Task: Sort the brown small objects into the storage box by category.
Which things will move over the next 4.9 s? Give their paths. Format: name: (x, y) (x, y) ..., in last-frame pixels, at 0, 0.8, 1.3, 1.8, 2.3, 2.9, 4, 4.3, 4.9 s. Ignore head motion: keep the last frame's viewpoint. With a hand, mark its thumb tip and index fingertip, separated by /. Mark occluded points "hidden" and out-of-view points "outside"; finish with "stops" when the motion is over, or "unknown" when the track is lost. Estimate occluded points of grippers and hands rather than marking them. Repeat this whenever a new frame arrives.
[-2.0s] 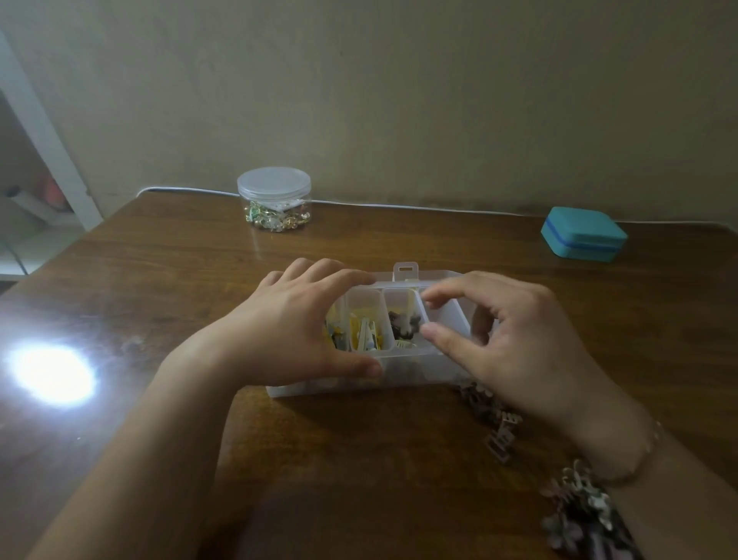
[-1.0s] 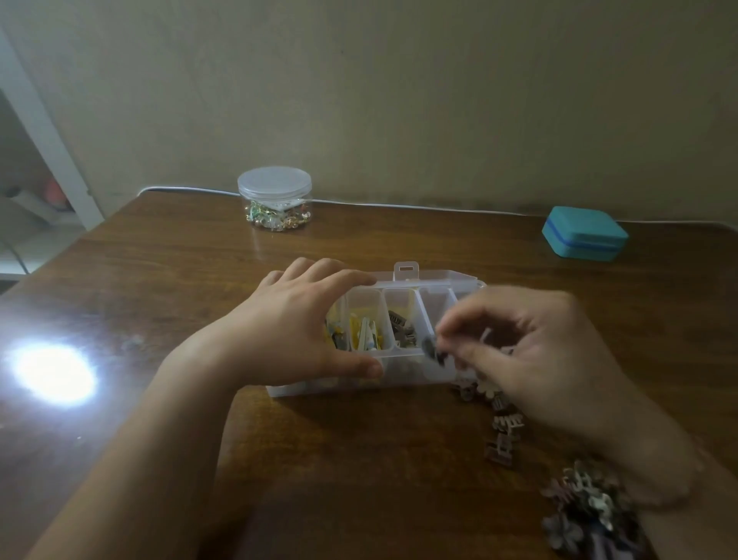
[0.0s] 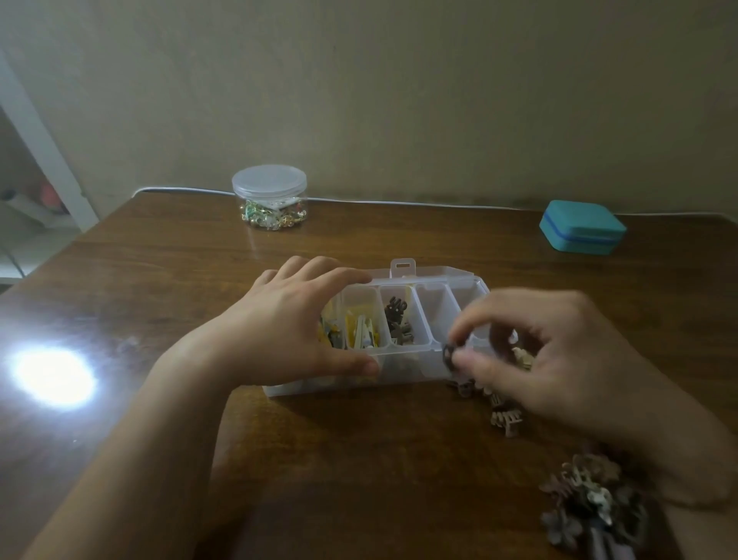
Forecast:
brown rectangular mini hair clip: (451, 357) (438, 337) hidden hidden hidden hidden hidden hidden hidden
brown mini hair clip: (464, 387) (459, 408) (438, 334) hidden hidden hidden hidden hidden hidden
tan flower hair clip: hidden hidden (489, 390) (435, 375) (438, 334) hidden hidden hidden hidden
taupe mini hair clip: (499, 400) (499, 400) (499, 400) (499, 400) (499, 400) (453, 315) hidden hidden hidden
cream flower hair clip: (522, 358) (522, 358) (522, 358) (522, 358) (522, 358) (522, 358) (522, 358) (533, 351) (434, 320)
right hand: (452, 364)/(441, 348) (435, 398)/(406, 389) (476, 333)/(465, 321) (438, 396)/(416, 360) (495, 410)/(469, 386) (459, 324)/(456, 311) (530, 377)/(506, 355) (524, 356)/(521, 354) (523, 315)/(509, 295)

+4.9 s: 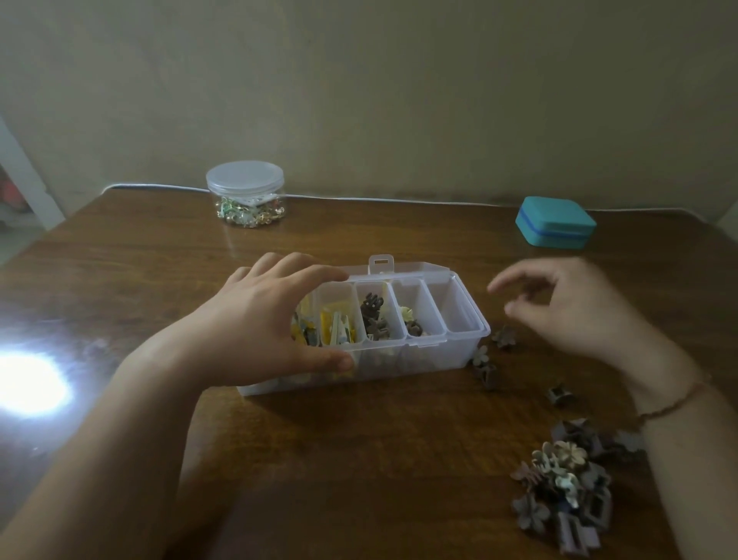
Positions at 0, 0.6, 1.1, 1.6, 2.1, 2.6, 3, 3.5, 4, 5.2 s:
brown mini hair clip: (504, 337) (429, 299) (410, 311) hidden hidden hidden hidden hidden hidden hidden
small taupe flower hair clip: (480, 356) (480, 356) (482, 352) (417, 322) hidden hidden hidden hidden hidden hidden
dark brown mini hair clip: (485, 375) (485, 375) (485, 375) (485, 375) (480, 376) (478, 359) (474, 364) (450, 266) (412, 310) hidden
small brown square hair clip: (559, 395) (559, 395) (559, 395) (559, 395) (559, 395) (559, 395) (559, 395) (559, 395) (559, 395) (523, 320)
right hand: (496, 308)/(481, 288) (449, 268)/(438, 255) (475, 343)/(471, 340) (492, 262)/(490, 259) (483, 379)/(474, 372) (465, 370)/(474, 357) (470, 359)/(461, 353) (456, 262)/(457, 254) (533, 380)/(527, 364) (528, 316)/(519, 301)

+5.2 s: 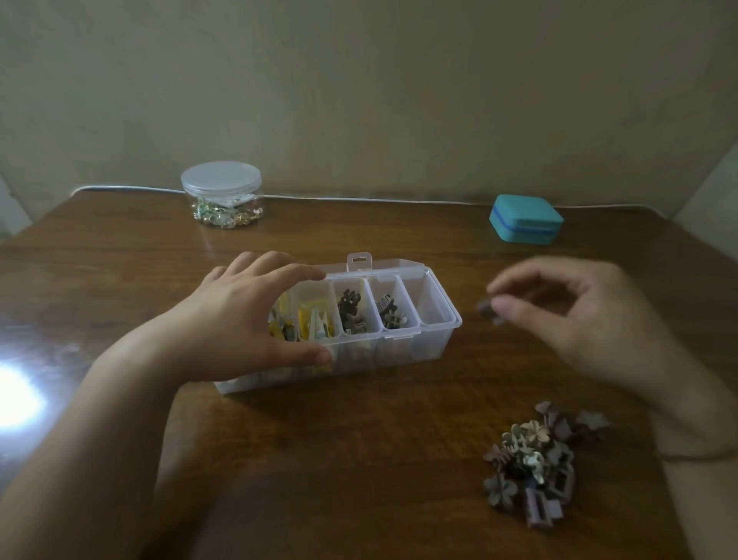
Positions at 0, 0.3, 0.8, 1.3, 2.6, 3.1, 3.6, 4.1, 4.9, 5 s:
small brown square hair clip: (489, 309) (421, 314) hidden hidden hidden hidden hidden hidden hidden hidden
beige flower hair clip: (534, 433) (534, 433) (534, 433) (534, 433) (444, 280) (422, 316) stops
brown claw hair clip: (547, 412) (547, 412) (547, 412) (547, 412) (547, 412) (545, 409) (417, 302) hidden hidden hidden
dark taupe hair clip: (562, 430) (562, 430) (562, 430) (562, 430) (562, 430) (562, 430) (562, 430) (588, 441) (410, 299) hidden
right hand: (493, 305)/(484, 291) (480, 285)/(470, 269) (605, 430)/(589, 406) (468, 294)/(460, 279) (439, 291)/(431, 270) (524, 421)/(518, 406) (464, 281)/(458, 261) (603, 474)/(558, 419) (522, 442)/(508, 407) (505, 443)/(500, 428)

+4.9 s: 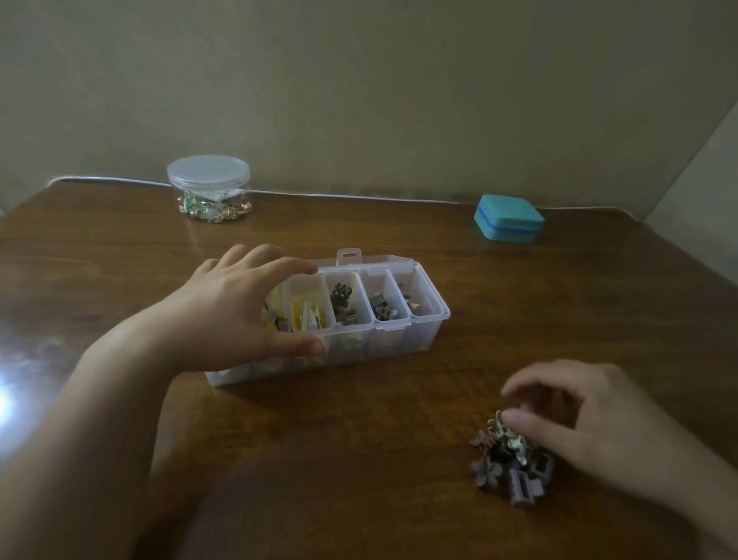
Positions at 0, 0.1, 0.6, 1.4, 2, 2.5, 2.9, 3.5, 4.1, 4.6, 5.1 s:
cream openwork hair clip: (498, 425) (496, 422) (412, 302) (412, 302) hidden hidden hidden hidden hidden hidden hidden
cream rectangular hair clip: (518, 446) (518, 446) (518, 446) (447, 265) (409, 290) (409, 290) (409, 290) (409, 290) hidden hidden hidden
taupe flower hair clip: (543, 439) (543, 439) (543, 439) (543, 439) (546, 444) (432, 280) (417, 305) hidden hidden hidden hidden
brown open rectangular hair clip: (542, 464) (542, 464) (542, 464) (542, 464) (542, 464) (542, 464) (542, 464) (455, 267) (408, 286) hidden hidden
black mini hair clip: hidden hidden (505, 448) (505, 448) (505, 448) (505, 448) (505, 448) (505, 448) (472, 400) (380, 271) (371, 285)
right hand: (509, 425)/(494, 393) (492, 428)/(487, 414) (449, 287)/(445, 278) (451, 264)/(453, 259) (555, 468)/(522, 446) (435, 286)/(431, 271) (533, 431)/(505, 402) (449, 280)/(443, 259) (468, 415)/(446, 404) (388, 270)/(375, 251) (489, 483)/(461, 421)

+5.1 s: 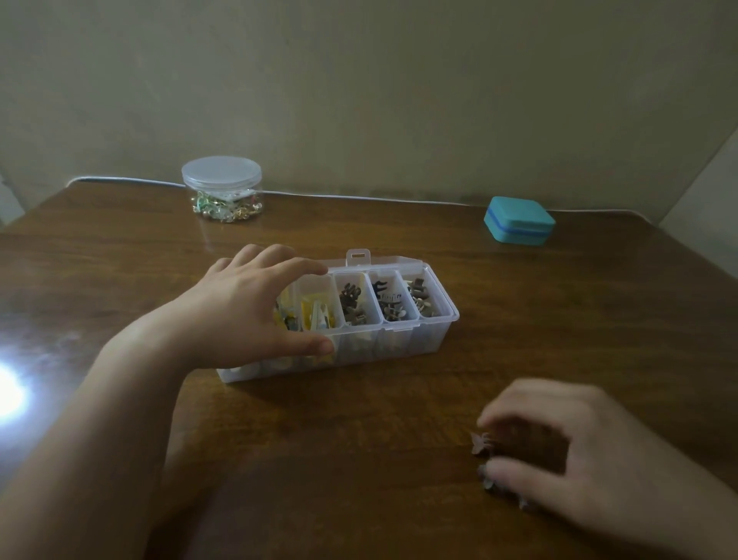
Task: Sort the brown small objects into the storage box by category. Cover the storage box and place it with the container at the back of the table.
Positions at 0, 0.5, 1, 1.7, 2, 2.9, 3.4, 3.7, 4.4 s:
gray-brown flower hair clip: (490, 477) (484, 346) (381, 283) (381, 283) hidden hidden hidden hidden hidden
pinkish brown flower hair clip: (482, 443) (482, 443) (482, 443) (398, 267) (350, 299) hidden hidden hidden hidden
mauve rectangular hair clip: (527, 502) (527, 502) (527, 502) (527, 502) (527, 502) (372, 282) (354, 293) (354, 293) hidden
left hand: (334, 342)/(333, 267) (334, 342)/(335, 266) (334, 342)/(334, 267) (334, 342)/(334, 268) (332, 344)/(334, 268) (334, 342)/(334, 265) (212, 196)/(219, 260) (140, 163)/(234, 206) (288, 365)/(275, 298)
right hand: (497, 486)/(469, 423) (476, 369)/(457, 318) (429, 281)/(422, 258) (402, 258)/(406, 259) (381, 276)/(380, 275) (354, 292)/(351, 273) (446, 234)/(424, 250) (502, 207)/(436, 214) (390, 357)/(420, 312)

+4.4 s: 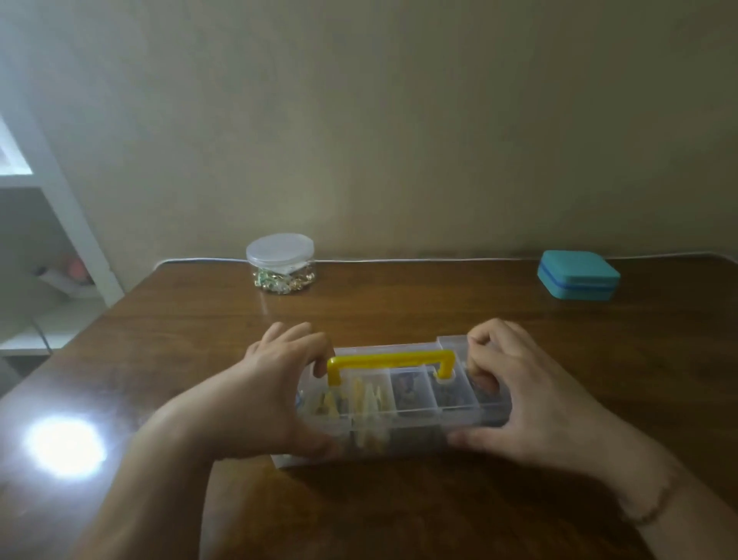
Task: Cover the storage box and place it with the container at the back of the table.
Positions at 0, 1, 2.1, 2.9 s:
clear compartment storage box with yellow handle: (392, 404) (421, 346) (403, 253) (403, 253)
round clear jar of trinkets: (281, 263) (281, 263) (293, 254) (382, 209)
left hand: (342, 455)/(328, 381) (403, 347)/(375, 315) (314, 260)/(277, 239) (397, 226)/(348, 183)
right hand: (448, 447)/(476, 394) (468, 363)/(468, 309) (467, 265)/(483, 231) (543, 199)/(550, 191)

